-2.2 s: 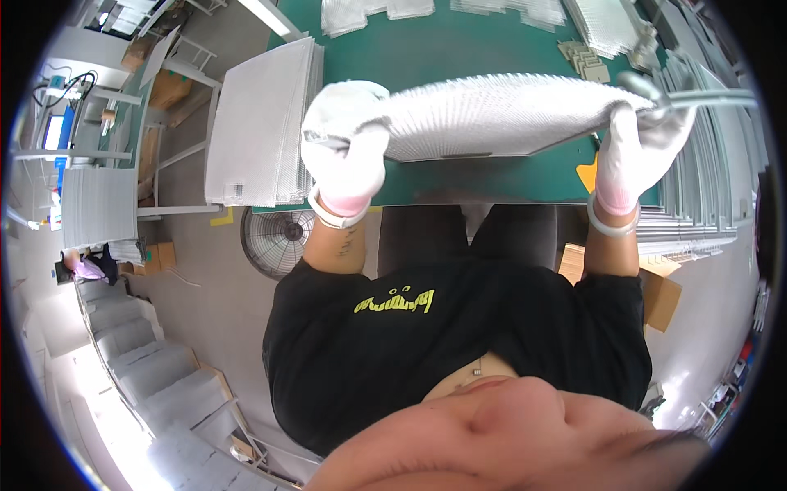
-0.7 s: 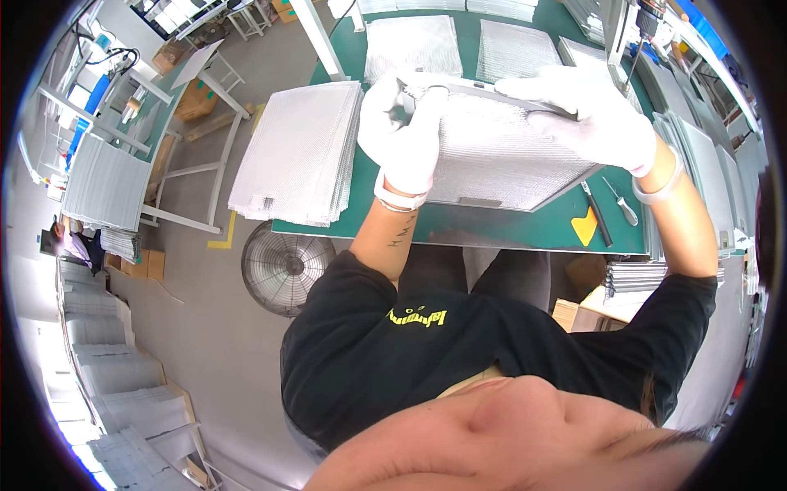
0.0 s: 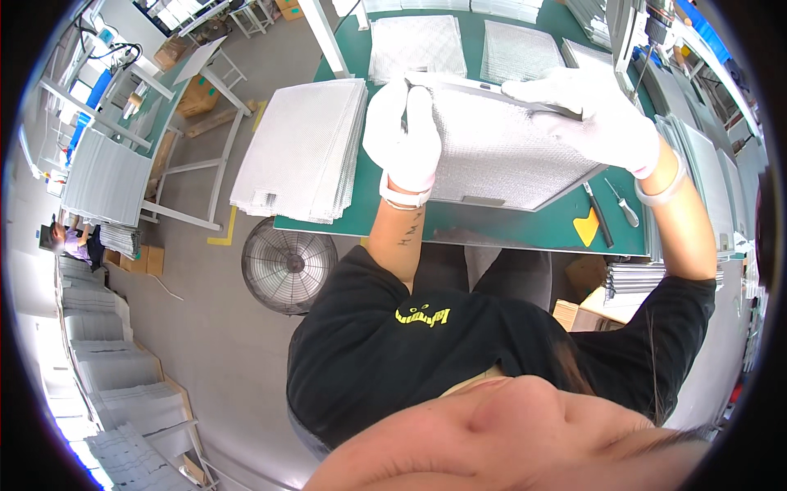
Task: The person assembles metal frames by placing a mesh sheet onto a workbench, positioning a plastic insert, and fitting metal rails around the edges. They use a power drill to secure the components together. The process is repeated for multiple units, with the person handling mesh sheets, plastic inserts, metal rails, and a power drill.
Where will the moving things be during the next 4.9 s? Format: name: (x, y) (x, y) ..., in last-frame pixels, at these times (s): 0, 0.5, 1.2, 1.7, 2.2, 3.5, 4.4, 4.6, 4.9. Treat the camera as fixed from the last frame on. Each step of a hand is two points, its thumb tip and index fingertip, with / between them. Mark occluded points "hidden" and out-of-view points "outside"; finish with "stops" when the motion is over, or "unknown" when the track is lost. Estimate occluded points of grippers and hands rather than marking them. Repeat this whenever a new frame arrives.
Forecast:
metal-framed mesh filter panel: (498, 145) (499, 146) (504, 147) (504, 174) (529, 137) (472, 125) (471, 112) (488, 106) (488, 101)
small mallet with yellow-green head: (596, 211) (596, 211) (596, 211) (596, 211) (586, 188) (704, 171) (607, 206) stops
orange power drill with gray screw feeder: (642, 31) (642, 31) (642, 31) (642, 31) (642, 31) (642, 31) (642, 31) (631, 55) (629, 59)
left hand: (408, 92)/(398, 77) (420, 92)/(408, 67) (406, 93)/(400, 71) (406, 107)/(399, 84) (535, 111)/(557, 86) (584, 151)/(573, 138) (577, 160)/(563, 157) (586, 147)/(577, 145) (591, 142)/(585, 136)
right hand: (544, 120)/(515, 95) (544, 124)/(517, 93) (495, 114)/(469, 80) (444, 124)/(437, 97) (590, 202)/(597, 194) (680, 209)/(688, 171) (660, 65)/(672, 38) unknown

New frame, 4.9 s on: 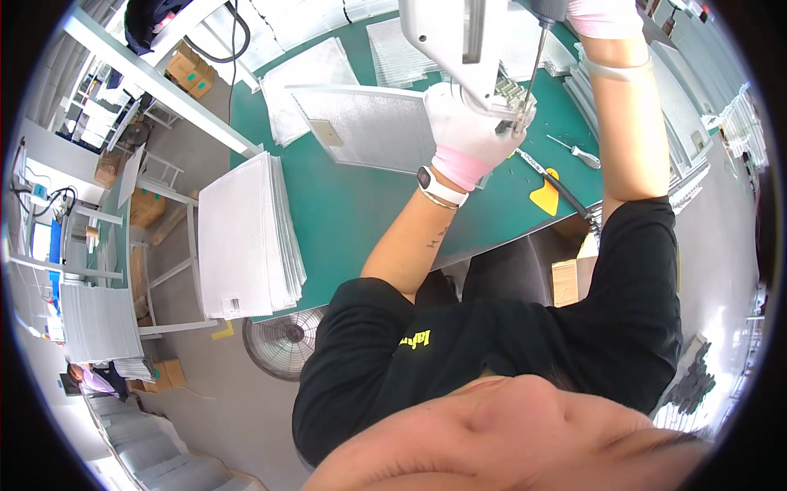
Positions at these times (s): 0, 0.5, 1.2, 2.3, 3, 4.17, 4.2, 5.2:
metal-framed mesh filter panel: (384, 128) (378, 130) (382, 126) (405, 235) (487, 272) (508, 287) (508, 287) (513, 282)
orange power drill with gray screw feeder: (498, 25) (498, 27) (459, 27) (662, 149) (632, 247) (525, 256) (522, 252) (535, 175)
left hand: (511, 117)/(502, 114) (506, 118)/(501, 122) (520, 124)/(510, 116) (420, 325)/(418, 318) (461, 239)/(452, 231) (471, 273)/(482, 253) (475, 273)/(484, 254) (506, 268)/(504, 239)

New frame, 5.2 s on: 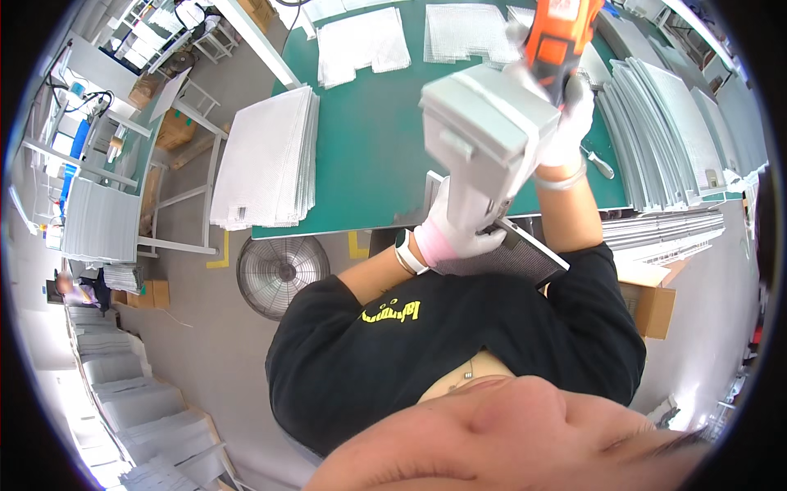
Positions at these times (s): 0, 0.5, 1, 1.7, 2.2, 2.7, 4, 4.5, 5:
metal-framed mesh filter panel: (507, 252) (452, 186) (453, 213) stops
orange power drill with gray screw feeder: (523, 92) (647, 59) (629, 65) (624, 93) (615, 102) (600, 113) (595, 104) (583, 101) (561, 50)
left hand: (502, 232)/(506, 203) (443, 129)/(429, 113) (587, 147)/(589, 33) (590, 125)/(592, 110) (562, 120)/(573, 110) (547, 152)/(564, 144) (578, 187)/(609, 172) (574, 176)/(607, 155) (492, 149)/(475, 75)
right hand: (585, 71)/(537, 55) (665, 5)/(640, 24) (651, 29)/(620, 39) (648, 36)/(587, 7) (640, 52)/(577, 20) (627, 75)/(559, 55) (598, 84)/(535, 62) (597, 85)/(536, 59) (631, 11)/outside

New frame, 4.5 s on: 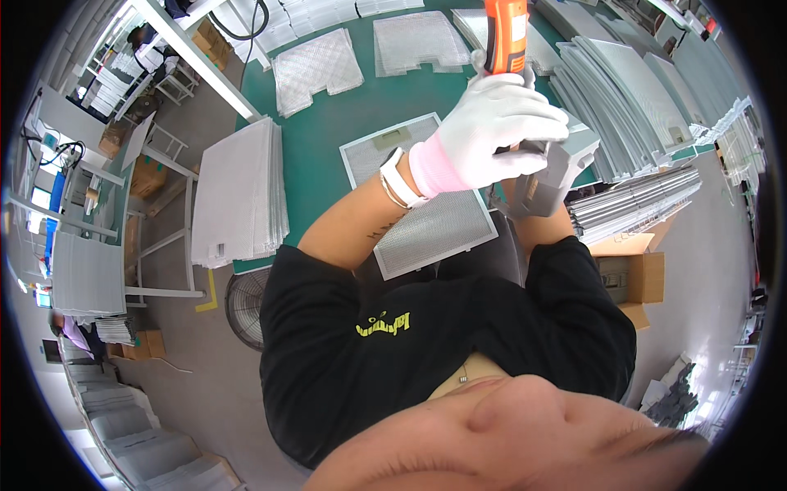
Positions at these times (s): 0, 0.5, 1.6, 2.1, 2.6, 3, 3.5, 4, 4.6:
metal-framed mesh filter panel: (424, 212) (424, 212) (421, 198) (416, 195) (413, 197) (430, 193) (659, 109) (642, 88) (631, 80)
small mallet with yellow-green head: (515, 155) (515, 155) (472, 127) (423, 118) (390, 146) (486, 124) stops
orange power drill with gray screw feeder: (529, 86) (499, 42) outside stops
notched metal mesh sheet: (234, 193) (234, 193) (234, 193) (234, 193) (234, 193) (234, 193) (234, 193) (217, 185) (198, 150)
left hand: (531, 160)/(558, 132) (448, 149)/(421, 82) (387, 259)/(397, 256) (397, 267)/(404, 262) (398, 265)/(403, 260) (363, 260)/(367, 247) (243, 238)/(212, 235) (232, 227)/(200, 229) (195, 218)/(184, 211)
right hand: (542, 69)/(478, 55) outside (493, 152)/(483, 130) (440, 147)/(430, 120) (415, 160)/(399, 139) (518, 157)/(511, 139) (713, 189)/(714, 182) (671, 134)/(680, 129) (525, 136)/(527, 117)

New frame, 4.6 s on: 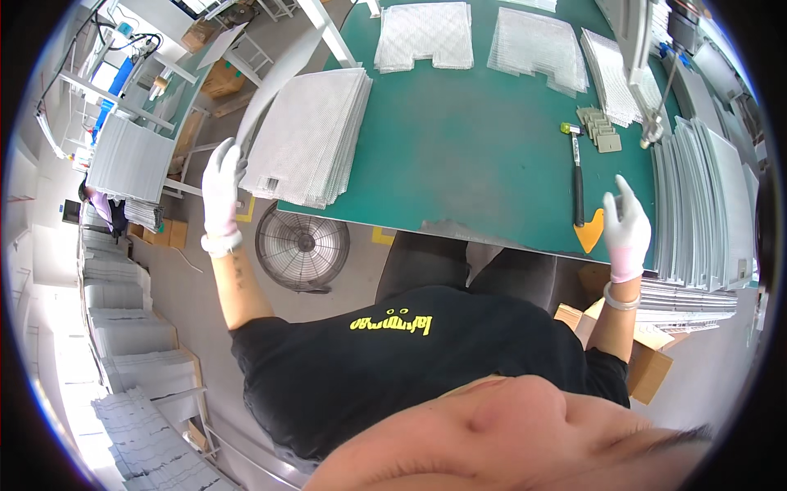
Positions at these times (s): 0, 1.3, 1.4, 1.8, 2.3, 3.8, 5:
notched metal mesh sheet: (273, 86) (461, 160) (461, 160) (461, 160) (461, 160) hidden hidden
notched metal mesh sheet: (424, 34) (420, 28) (411, 18) (452, 111) (459, 149) stops
notched metal mesh sheet: (536, 47) (536, 47) (536, 47) (536, 47) (536, 47) (533, 53) (455, 113)
left hand: (251, 154)/(242, 141) (401, 46)/(380, 39) (388, 37)/(367, 25) (407, 164)/(377, 130) (436, 202)/(417, 170) (434, 176)/(423, 142) (430, 170)/(396, 140)
right hand: (610, 197)/(620, 178) (448, 43)/(447, 36) (446, 23)/(446, 6) (539, 165)/(537, 118) (512, 192)/(520, 166) (560, 81)/(575, 79) (515, 168)/(517, 143)

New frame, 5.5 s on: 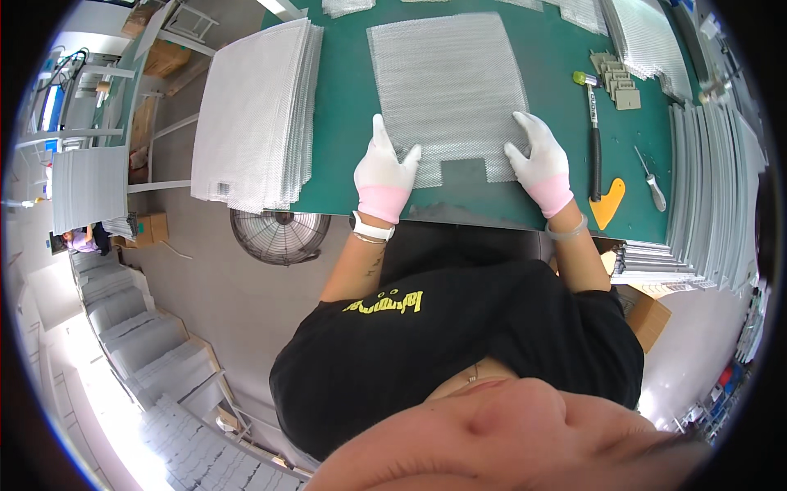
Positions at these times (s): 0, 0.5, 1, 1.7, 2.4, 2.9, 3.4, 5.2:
notched metal mesh sheet: (348, 5) (348, 5) outside (427, 7) (451, 94) (450, 105) (460, 95) hidden
notched metal mesh sheet: (649, 39) (649, 39) (649, 39) (649, 39) (649, 39) (649, 39) (649, 39) (456, 91)
left hand: (419, 149)/(373, 115) (416, 150)/(372, 115) (420, 145)/(392, 106) (323, 133)/(354, 96) (409, 150)/(370, 114) (408, 155)/(389, 125) (407, 143)/(399, 107) (417, 159)/(397, 133)
right hand: (511, 145)/(519, 114) (516, 144)/(522, 121) outside (538, 25)/outside (526, 153)/(526, 126) (521, 156)/(521, 131) (609, 53)/(623, 54) (518, 145)/(525, 116)

